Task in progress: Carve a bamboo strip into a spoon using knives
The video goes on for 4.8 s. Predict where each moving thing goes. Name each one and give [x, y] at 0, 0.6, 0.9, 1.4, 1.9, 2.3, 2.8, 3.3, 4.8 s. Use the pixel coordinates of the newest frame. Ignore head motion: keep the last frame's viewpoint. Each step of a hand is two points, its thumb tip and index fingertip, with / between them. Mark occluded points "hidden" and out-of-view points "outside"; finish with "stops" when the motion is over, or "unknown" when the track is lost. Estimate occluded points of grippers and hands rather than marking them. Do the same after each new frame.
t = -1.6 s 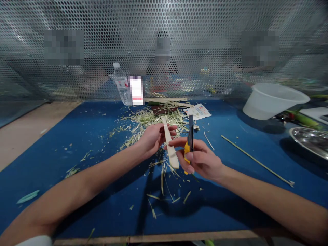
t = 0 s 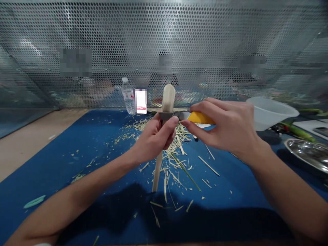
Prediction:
left hand: [179, 118]/[172, 135] [180, 120]/[174, 135] [180, 120]/[174, 137] [182, 122]/[172, 142] [182, 120]/[171, 143] [179, 116]/[171, 141] [181, 121]/[172, 141] [179, 122]/[172, 143] [183, 118]/[174, 136]
right hand: [186, 123]/[192, 116] [185, 128]/[191, 117] [186, 129]/[192, 118] [188, 126]/[194, 118] [185, 125]/[194, 117] [184, 128]/[191, 117] [188, 127]/[198, 119] [188, 128]/[196, 119] [184, 130]/[193, 120]

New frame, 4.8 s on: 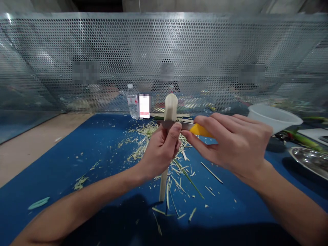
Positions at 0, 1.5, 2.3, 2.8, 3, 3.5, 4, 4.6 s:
pale carved bamboo strip: [167, 148] [167, 145] [166, 145] [162, 145] [161, 148] [161, 148] [161, 148] [159, 147]
yellow utility knife: [194, 128] [197, 128] [197, 127] [198, 126] [197, 126] [196, 125] [196, 123] [199, 122]
left hand: [186, 125]/[178, 141] [186, 126]/[179, 141] [185, 124]/[175, 139] [184, 121]/[175, 141] [184, 122]/[179, 135] [184, 120]/[176, 133] [184, 117]/[174, 137] [188, 114]/[171, 137]
right hand: [187, 136]/[195, 127] [190, 133]/[199, 125] [190, 133]/[197, 124] [189, 132]/[198, 122] [189, 133]/[197, 123] [189, 131]/[197, 122] [190, 128]/[198, 118] [192, 129]/[201, 116]

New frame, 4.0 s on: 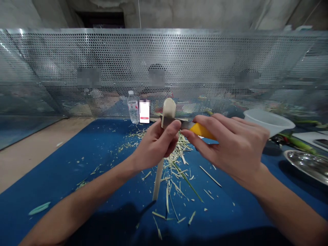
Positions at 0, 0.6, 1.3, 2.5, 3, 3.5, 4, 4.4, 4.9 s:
yellow utility knife: [194, 128] [196, 127] [198, 125] [201, 126] [200, 124] [200, 123] [198, 123] [202, 124] [199, 123]
right hand: [188, 133]/[195, 124] [190, 133]/[198, 122] stops

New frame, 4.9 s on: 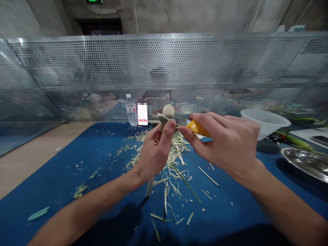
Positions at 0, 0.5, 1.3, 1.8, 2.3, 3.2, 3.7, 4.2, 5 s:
pale carved bamboo strip: [158, 150] [159, 151] [158, 150] [158, 151] [162, 137] [170, 166] [177, 166] [180, 168] [185, 170]
yellow utility knife: [191, 125] [194, 126] [191, 124] [202, 116] [204, 105] [187, 127] [177, 135] [175, 136] [172, 138]
left hand: [176, 122]/[170, 139] [179, 124]/[169, 143] [178, 122]/[169, 140] [179, 122]/[169, 143] [176, 124]/[180, 121] [181, 143]/[185, 145] [176, 143]/[182, 147] [179, 145]/[187, 156] [178, 155]/[182, 157]
right hand: [182, 131]/[191, 123] [183, 133]/[191, 125] [184, 132]/[193, 123] [191, 123]/[199, 115] [194, 112]/[193, 112] [180, 128]/[178, 124] [172, 145]/[171, 137] unknown

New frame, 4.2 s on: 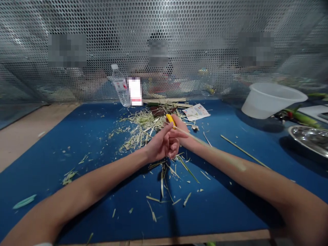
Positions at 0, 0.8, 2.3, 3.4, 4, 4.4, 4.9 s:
pale carved bamboo strip: [177, 151] [183, 153] [176, 153] [149, 120] [147, 126] [140, 127] [141, 127]
yellow utility knife: [172, 116] [168, 118] [176, 115] hidden [170, 127] [172, 130] [172, 132]
left hand: [176, 126]/[186, 138] [175, 138]/[179, 140] [173, 135]/[176, 138] [162, 117]/[162, 119] [172, 131]/[161, 127] [167, 129]/[158, 129] [166, 132]/[158, 131]

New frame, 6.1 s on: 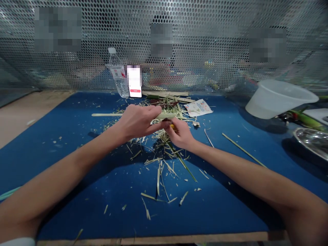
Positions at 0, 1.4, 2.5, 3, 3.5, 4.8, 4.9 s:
left hand: [167, 125]/[155, 120] [164, 126]/[151, 121] [163, 131]/[148, 123] [163, 132]/[150, 124] [163, 131]/[150, 124] [161, 133]/[148, 124] [159, 132]/[150, 122]

